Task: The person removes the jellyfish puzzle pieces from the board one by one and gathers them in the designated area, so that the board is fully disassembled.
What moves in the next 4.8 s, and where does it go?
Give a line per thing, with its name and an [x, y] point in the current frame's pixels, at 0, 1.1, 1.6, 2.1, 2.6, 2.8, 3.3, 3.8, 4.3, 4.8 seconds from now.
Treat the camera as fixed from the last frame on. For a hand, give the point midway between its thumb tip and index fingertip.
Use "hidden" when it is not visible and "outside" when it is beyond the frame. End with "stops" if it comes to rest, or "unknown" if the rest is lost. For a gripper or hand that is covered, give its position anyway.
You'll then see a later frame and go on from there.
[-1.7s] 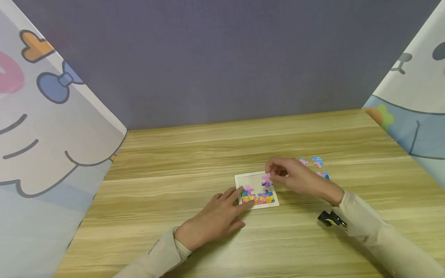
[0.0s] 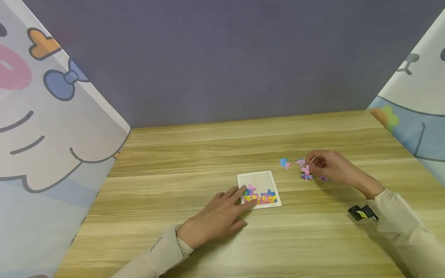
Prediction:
right hand: [312, 169] [309, 175] [308, 174] [307, 174] [297, 170] [287, 170] [264, 176] [248, 189] stops

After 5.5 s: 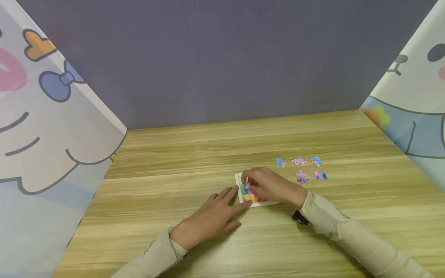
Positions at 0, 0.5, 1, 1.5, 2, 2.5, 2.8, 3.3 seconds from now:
green and pink puzzle piece: [245, 188] [247, 188] [247, 188] [247, 188] [248, 187] [248, 182] [249, 177] [269, 165]
right hand: [246, 189] [247, 189] [247, 190] [246, 189] [247, 188] [250, 183] [251, 178] [271, 165]

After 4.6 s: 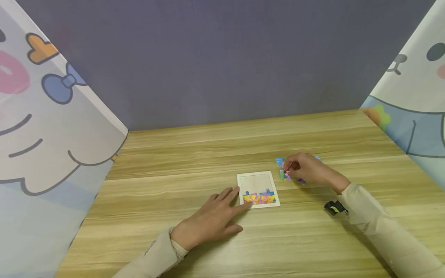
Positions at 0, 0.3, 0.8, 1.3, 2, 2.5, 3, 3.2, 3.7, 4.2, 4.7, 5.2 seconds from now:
blue and yellow corner puzzle piece: [270, 197] [270, 197] [270, 197] [270, 197] [270, 197] [269, 197] [269, 197] [270, 194] [277, 187] [304, 188] [322, 189] [332, 192]
right hand: [289, 175] [288, 176] [287, 178] [272, 190] [271, 199] [272, 201] [271, 198] [272, 195] [278, 186] [306, 188] [327, 186] [339, 190]

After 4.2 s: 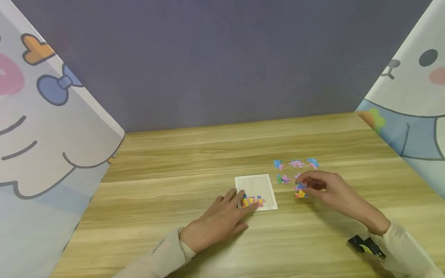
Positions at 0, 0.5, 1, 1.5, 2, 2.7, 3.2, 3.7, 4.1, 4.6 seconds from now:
blue and yellow corner puzzle piece: [301, 190] [319, 191] [329, 194] [327, 194] stops
left hand: [253, 220] [253, 220] [253, 220] [253, 219] [253, 219] [254, 219] [253, 218] [254, 219] [252, 219] [246, 214]
right hand: [303, 190] [324, 188] [336, 191] [332, 193] [330, 195] [328, 192] [299, 188] [263, 196] [260, 205] [260, 204]

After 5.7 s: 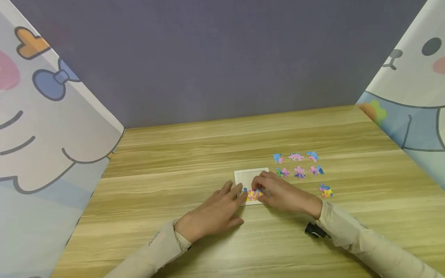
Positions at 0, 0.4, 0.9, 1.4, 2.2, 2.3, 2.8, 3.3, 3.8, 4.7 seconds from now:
pink and yellow edge puzzle piece: [256, 195] [256, 194] [257, 195] [260, 192] [277, 182] [280, 181] [294, 182] [301, 185] [301, 189] [303, 190]
right hand: [258, 200] [258, 200] [259, 196] [261, 193] [282, 184] [284, 182] [299, 183] [305, 184] [307, 189] [307, 191]

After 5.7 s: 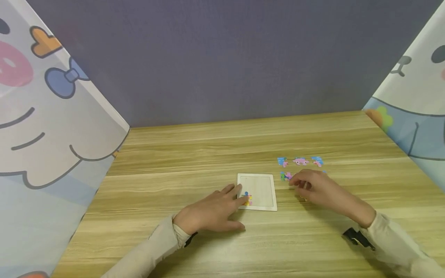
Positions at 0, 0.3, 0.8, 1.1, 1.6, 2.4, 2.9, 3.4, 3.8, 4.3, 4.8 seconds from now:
yellow corner puzzle piece with blue tab: [248, 199] [248, 199] [248, 199] [248, 200] [249, 203] [249, 203] [248, 204] [248, 203] [248, 203] [250, 203] [262, 198]
left hand: [247, 217] [247, 216] [245, 215] [243, 210] [243, 202] stops
right hand: [295, 192] [266, 201] [250, 205] [248, 203] [250, 205] [251, 206] [250, 204] [249, 202] [249, 202] [251, 202] [264, 195]

